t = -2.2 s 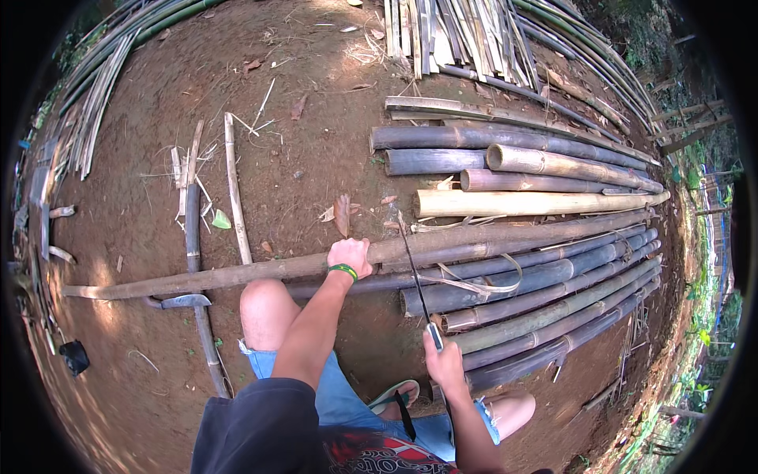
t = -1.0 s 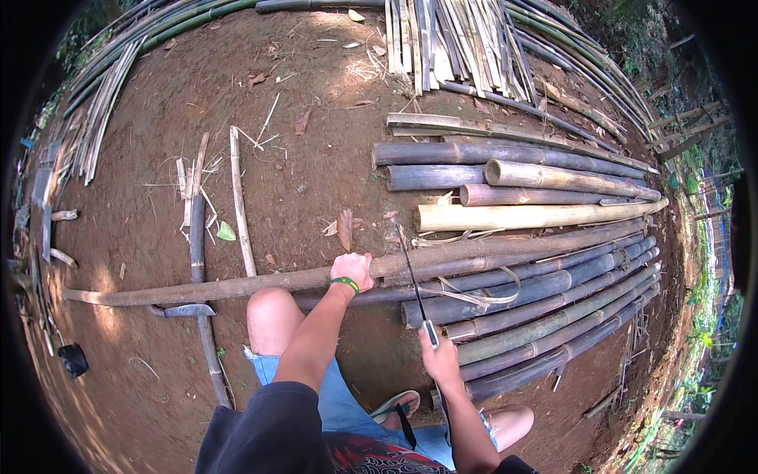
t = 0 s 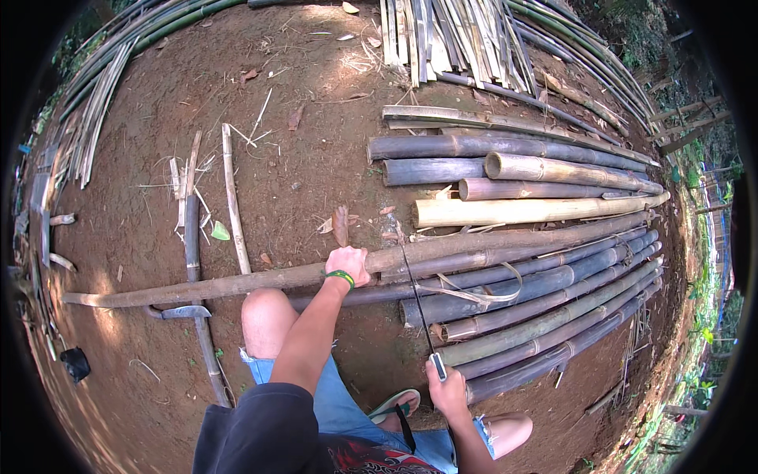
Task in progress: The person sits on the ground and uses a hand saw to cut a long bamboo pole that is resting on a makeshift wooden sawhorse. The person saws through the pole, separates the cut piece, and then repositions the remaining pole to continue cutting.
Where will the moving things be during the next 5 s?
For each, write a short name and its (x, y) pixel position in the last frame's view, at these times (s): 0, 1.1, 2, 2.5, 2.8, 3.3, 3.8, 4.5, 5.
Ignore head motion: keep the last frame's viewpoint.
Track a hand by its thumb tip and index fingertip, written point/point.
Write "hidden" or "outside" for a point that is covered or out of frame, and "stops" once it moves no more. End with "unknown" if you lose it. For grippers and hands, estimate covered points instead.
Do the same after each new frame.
hand saw with black and white handle: (429, 338) (417, 287) (409, 279) (405, 260) (410, 267) (416, 310) (413, 285) (418, 331) (414, 309)
left hand: (360, 271)/(360, 261) (363, 291)/(361, 274) (361, 283)/(363, 265) (364, 273)/(361, 253) (365, 275)/(364, 259) (369, 277)/(367, 262) (370, 280)/(369, 266) stops
right hand: (430, 360)/(435, 370) (415, 308)/(422, 324) (406, 292)/(411, 306) (403, 271)/(404, 286) (409, 282)/(412, 298) (414, 330)/(416, 344) (410, 302)/(417, 321) (416, 346)/(419, 358) (412, 328)/(416, 341)

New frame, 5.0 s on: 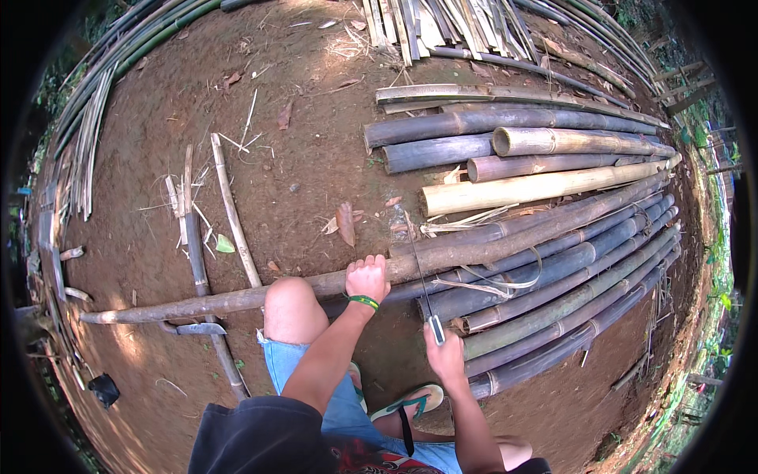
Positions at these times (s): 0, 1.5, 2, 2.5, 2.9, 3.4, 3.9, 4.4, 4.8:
hand saw with black and white handle: (429, 305) (419, 271) (427, 309) (430, 326) (430, 327) (426, 321) (417, 271) stops
right hand: (428, 326)/(433, 338) (422, 309)/(427, 322) (426, 332)/(430, 345) (424, 342)/(430, 351) (424, 343)/(428, 352) (419, 337)/(425, 345) (413, 290)/(418, 300) (416, 299)/(422, 311) (415, 299)/(421, 313)

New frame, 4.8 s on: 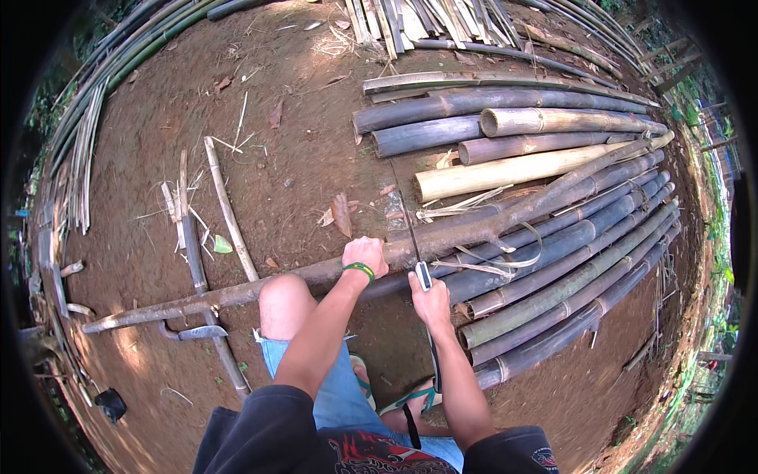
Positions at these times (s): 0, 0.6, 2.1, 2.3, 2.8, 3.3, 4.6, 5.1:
hand saw with black and white handle: (418, 256) (421, 289) (421, 267) (418, 274) (425, 293) (433, 318) (429, 303) (428, 288)
right hand: (414, 284)/(422, 299) (418, 311)/(426, 323) (417, 292)/(425, 305) (418, 307)/(425, 317) (422, 321)/(429, 329) (432, 339)/(439, 346) (432, 332)/(437, 339) (427, 319)/(432, 324)

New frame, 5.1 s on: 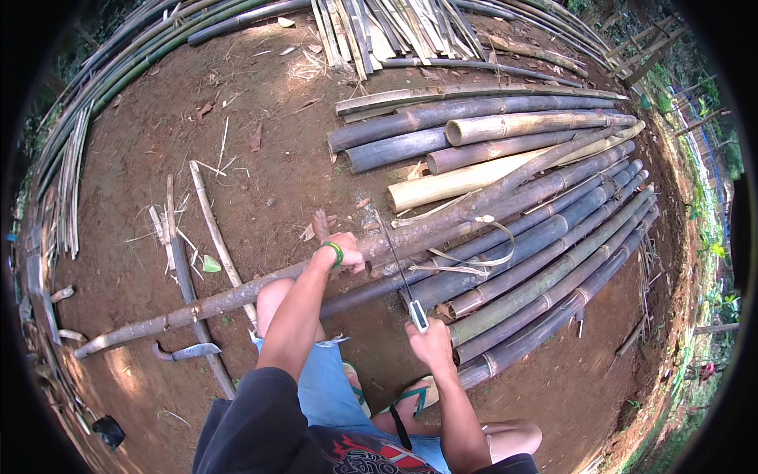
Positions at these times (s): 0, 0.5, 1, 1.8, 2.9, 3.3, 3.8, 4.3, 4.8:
hand saw with black and white handle: (409, 292) (413, 300) (402, 287) (432, 294) (404, 287) (403, 295) (396, 273) (391, 254) (391, 272)
right hand: (410, 320)/(415, 326) (411, 327)/(417, 333) (405, 318)/(410, 323) (428, 329)/(435, 334) (403, 313)/(412, 323) (402, 317)/(411, 325) (398, 298)/(405, 307) (392, 286)/(399, 295) (394, 304)/(402, 312)

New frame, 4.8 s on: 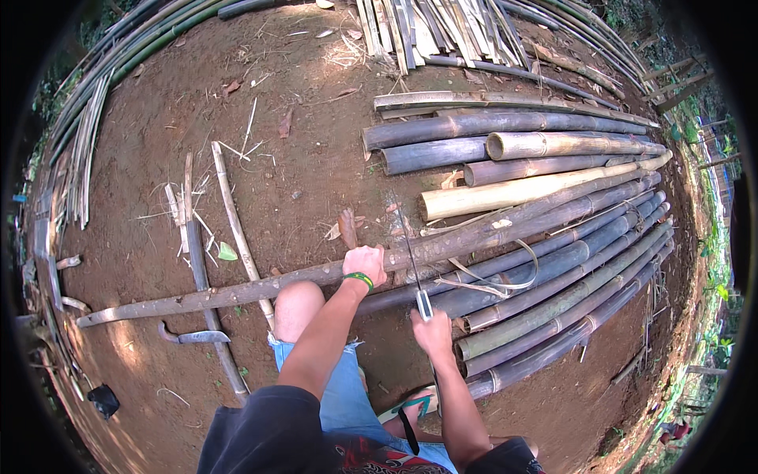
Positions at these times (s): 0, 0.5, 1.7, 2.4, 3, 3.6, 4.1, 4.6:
hand saw with black and white handle: (418, 282) (432, 330) (424, 313) (419, 274) (428, 334) (426, 271) (421, 281) (434, 332)
right hand: (418, 315)/(423, 323) (429, 354)/(433, 359) (424, 343)/(428, 347) (417, 308)/(423, 308) (429, 363)/(433, 361) (423, 305)/(428, 307) (421, 313)/(426, 314) (434, 368)/(438, 369)

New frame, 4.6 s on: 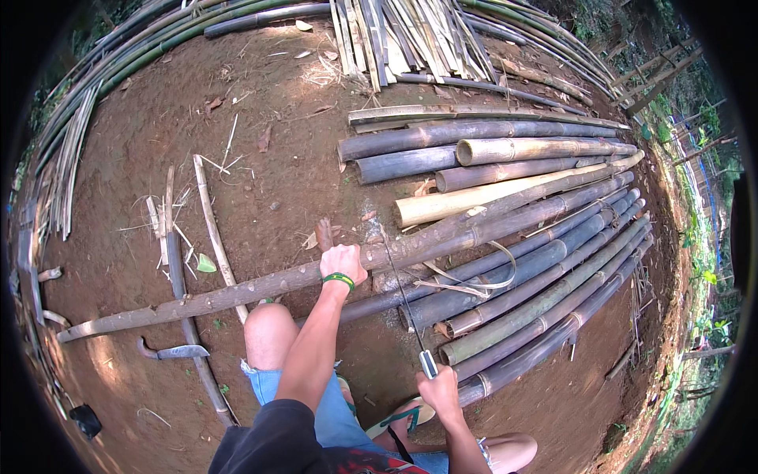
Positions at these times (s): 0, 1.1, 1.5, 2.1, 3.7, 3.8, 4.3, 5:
hand saw with black and white handle: (418, 335) (418, 315) (419, 316) (413, 309) (411, 299) (410, 294) (411, 293) (462, 309)
long brown wooden pole: (371, 257) (379, 263) (380, 264) (378, 259) (375, 251) (375, 244) (376, 247) (383, 272)
left hand: (355, 263)/(353, 256) (370, 281)/(360, 267) (366, 277)/(361, 265) (367, 274)/(359, 260) (360, 260)/(357, 252) (361, 259)/(356, 248) (360, 260)/(357, 252) (363, 281)/(362, 269)
right hand: (422, 371)/(426, 373) (419, 350)/(430, 347) (421, 351)/(430, 346) (413, 340)/(422, 338) (410, 324)/(420, 329) (409, 319)/(417, 323) (410, 320)/(424, 329) (454, 348)/(456, 353)

